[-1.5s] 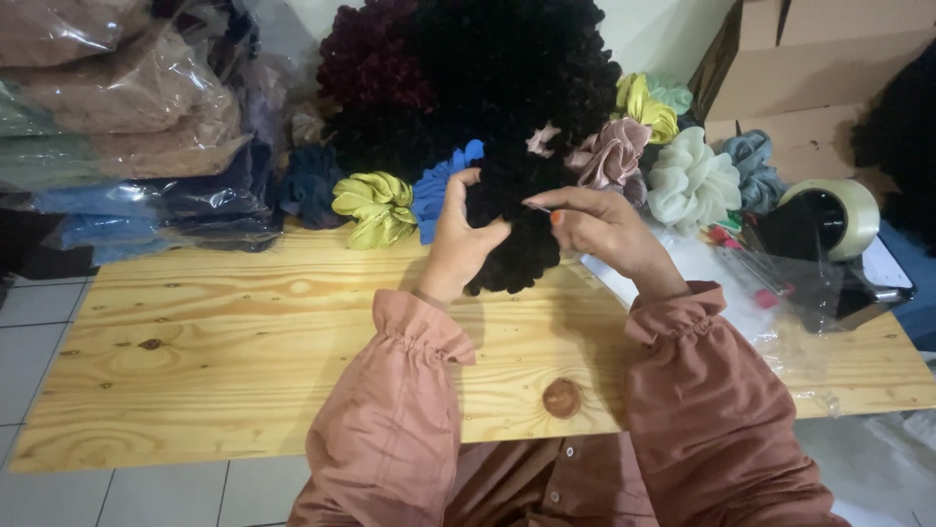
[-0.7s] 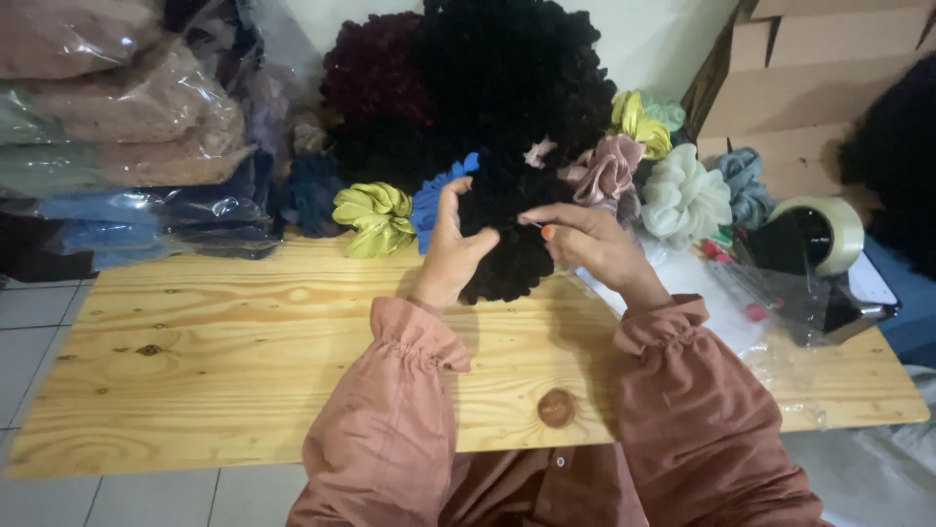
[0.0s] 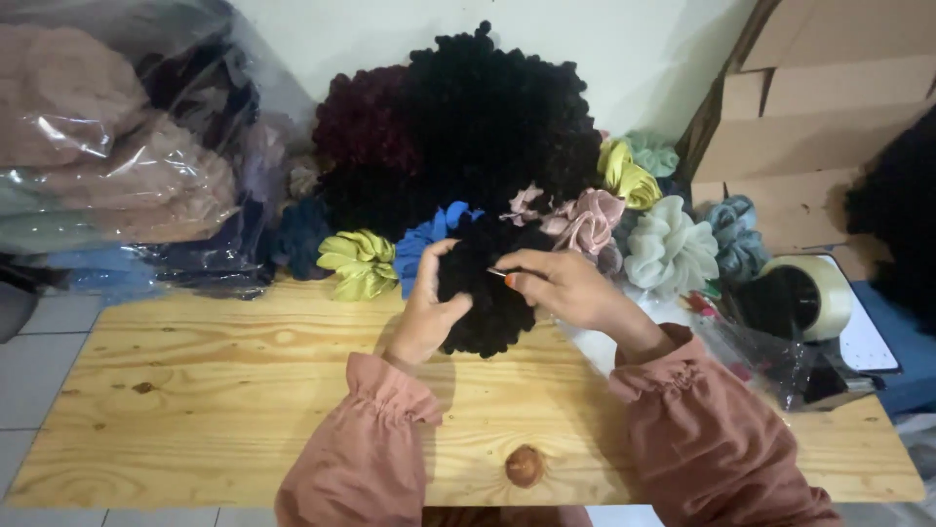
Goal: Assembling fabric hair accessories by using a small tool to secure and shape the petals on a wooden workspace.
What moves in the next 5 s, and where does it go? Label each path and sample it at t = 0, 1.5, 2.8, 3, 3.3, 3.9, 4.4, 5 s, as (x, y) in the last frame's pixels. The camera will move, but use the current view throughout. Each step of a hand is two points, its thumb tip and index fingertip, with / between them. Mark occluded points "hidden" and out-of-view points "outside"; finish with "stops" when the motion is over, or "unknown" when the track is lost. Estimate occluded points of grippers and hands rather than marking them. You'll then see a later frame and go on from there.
small thin metal tool: (499, 272) (512, 276) (495, 293) (505, 278) (498, 288) (506, 282) (506, 291) (504, 290)
left hand: (470, 299)/(459, 241) (489, 285)/(469, 256) (483, 288)/(468, 254) (480, 295)/(472, 254) (480, 293)/(471, 253) (477, 290)/(467, 258) (474, 278)/(454, 264) (480, 291)/(462, 260)
right hand: (514, 279)/(495, 267) (529, 284)/(507, 273) (509, 301)/(490, 282) (520, 288)/(501, 267) (510, 294)/(491, 277) stops

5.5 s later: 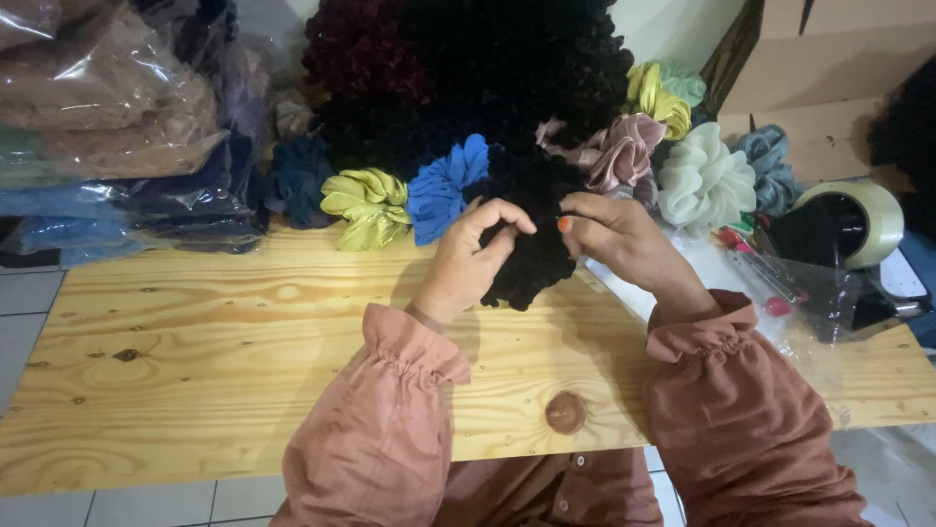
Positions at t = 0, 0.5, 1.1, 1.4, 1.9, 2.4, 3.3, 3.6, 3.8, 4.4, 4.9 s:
left hand: (517, 230)/(529, 228) (520, 237)/(532, 191) (513, 229)/(515, 176) (529, 243)/(524, 170) (512, 223)/(508, 198) (505, 209)/(486, 221) (530, 240)/(521, 223) (533, 236)/(508, 234) (535, 237)/(509, 232) (507, 221)/(491, 212) (503, 225)/(487, 184)
right hand: (564, 220)/(545, 219) (566, 222)/(538, 205) (573, 219)/(546, 203) (562, 227)/(535, 211) (578, 220)/(552, 188) (553, 235)/(530, 208) (573, 221)/(542, 200) (566, 227)/(537, 215) (564, 228)/(540, 214) (572, 219)/(547, 207) (566, 236)/(539, 204)

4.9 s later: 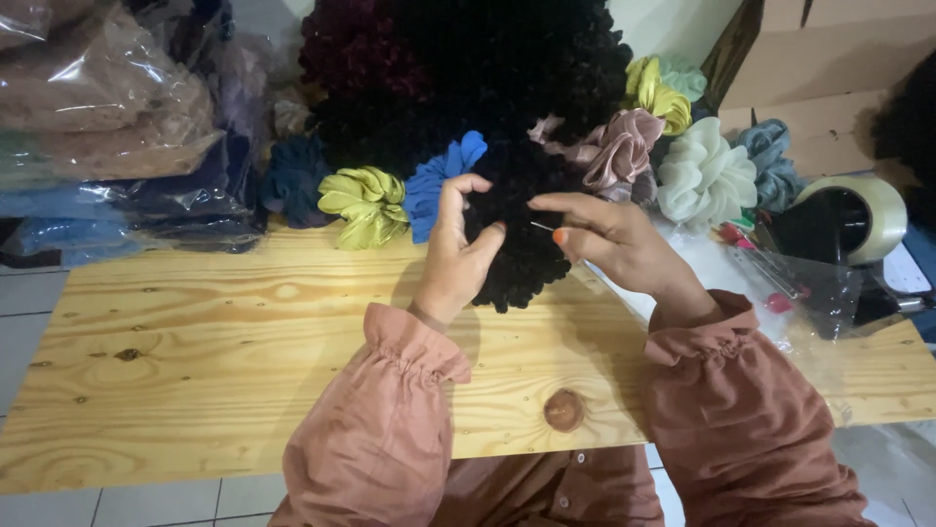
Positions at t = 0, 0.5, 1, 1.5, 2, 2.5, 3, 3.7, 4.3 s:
black ruffled fabric scrunchie: (516, 230) (521, 235) (520, 235) (523, 236) (525, 242) (524, 245) (525, 245) (524, 228) (539, 236)
left hand: (501, 223)/(484, 182) (507, 214)/(481, 177) (506, 226)/(489, 178) (508, 230)/(493, 161) (515, 212)/(496, 194) (507, 213)/(495, 189) (500, 212)/(497, 190) (480, 220)/(488, 186) (504, 235)/(521, 231)
right hand: (564, 233)/(536, 202) (560, 245)/(530, 223) (568, 221)/(540, 206) (561, 240)/(529, 211) (557, 247)/(525, 221) (564, 231)/(534, 209) (566, 229)/(537, 208) (574, 221)/(547, 201) (571, 222)/(544, 205)

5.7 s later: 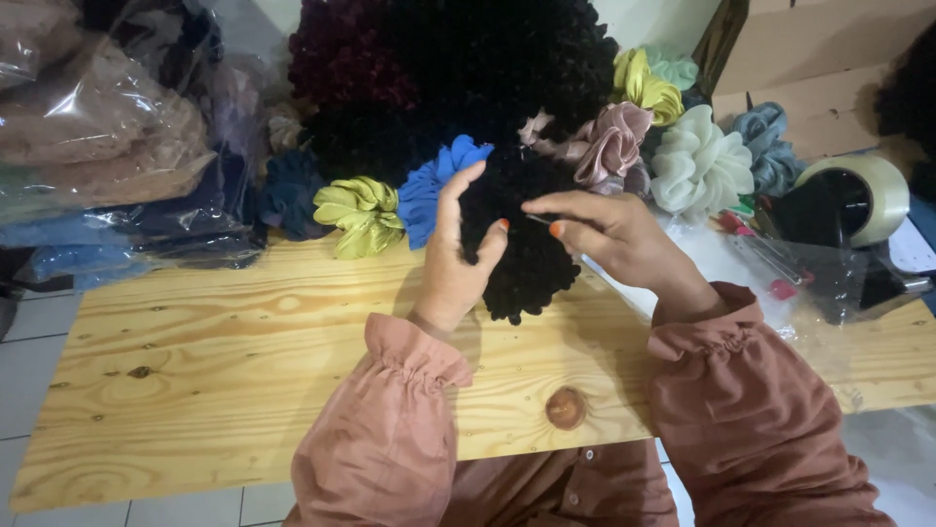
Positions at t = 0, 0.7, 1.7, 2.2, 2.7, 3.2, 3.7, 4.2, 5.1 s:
small thin metal tool: (540, 220) (534, 251) (553, 207) (532, 243) (539, 229) (545, 230) (540, 219) (548, 212) (536, 221)
left hand: (500, 217)/(475, 158) (508, 220)/(485, 223) (500, 214)/(458, 172) (506, 211)/(479, 194) (493, 225)/(471, 199) (472, 216)/(449, 185) (502, 228)/(478, 193) (499, 236)/(512, 212) (517, 227)/(500, 217)
right hand: (562, 226)/(533, 206) (555, 258)/(526, 238) (568, 219)/(543, 193) (549, 246)/(520, 217) (559, 234)/(532, 211) (562, 238)/(531, 211) (561, 224)/(532, 211) (564, 218)/(536, 197) (554, 227)/(530, 211)

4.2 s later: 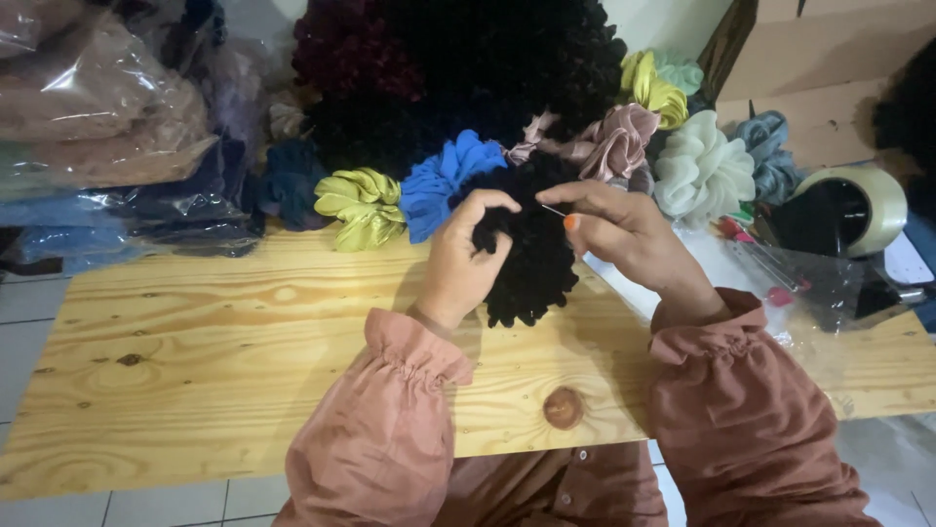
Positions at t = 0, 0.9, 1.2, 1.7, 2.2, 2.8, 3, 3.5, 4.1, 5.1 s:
small thin metal tool: (554, 211) (542, 219) (546, 223) (542, 226) (547, 221) (547, 221) (564, 213) (551, 221) (541, 226) (559, 208)
left hand: (503, 233)/(518, 210) (522, 225)/(505, 214) (505, 219)/(493, 209) (499, 206)/(472, 183) (508, 217)/(489, 173) (505, 221)/(507, 178) (506, 230)/(510, 215) (513, 215)/(493, 215) (521, 233)/(507, 225) (530, 230)/(481, 211)
right hand: (570, 217)/(543, 195) (560, 226)/(536, 210) (559, 225)/(534, 210) (560, 234)/(536, 204) (565, 228)/(536, 207) (562, 227)/(535, 209) (582, 224)/(552, 197) (567, 231)/(538, 211) (558, 237)/(532, 219) (575, 215)/(547, 196)

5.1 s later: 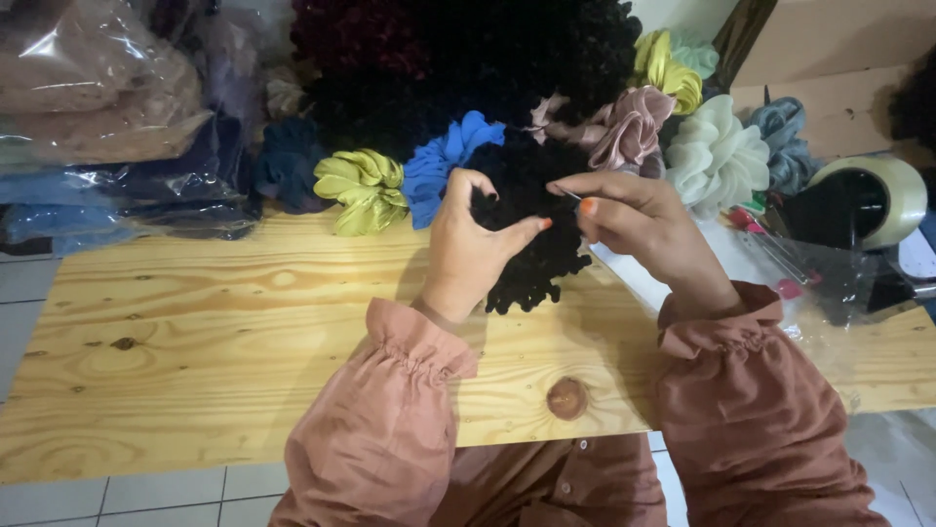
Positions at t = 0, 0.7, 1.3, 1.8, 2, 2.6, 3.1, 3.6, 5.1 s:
black ruffled fabric scrunchie: (531, 220) (529, 224) (537, 216) (531, 221) (531, 222) (530, 220) (532, 216) (528, 191) (521, 209)
small thin metal tool: (570, 195) (557, 203) (570, 196) (552, 214) (549, 212) (541, 239) (550, 215) (573, 190) (554, 209)
left hand: (539, 218)/(488, 197) (493, 180)/(480, 157) (494, 198)/(487, 183) (504, 195)/(476, 190) (501, 197)/(476, 189) (502, 188)/(479, 206) (534, 227)/(500, 214) (529, 215)/(496, 213) (503, 217)/(493, 198)
right hand: (587, 203)/(558, 183) (574, 214)/(548, 196) (591, 207)/(562, 172) (570, 222)/(540, 203) (567, 217)/(539, 202) (560, 244)/(532, 219) (569, 221)/(543, 204) (587, 204)/(564, 172) (572, 219)/(547, 185)

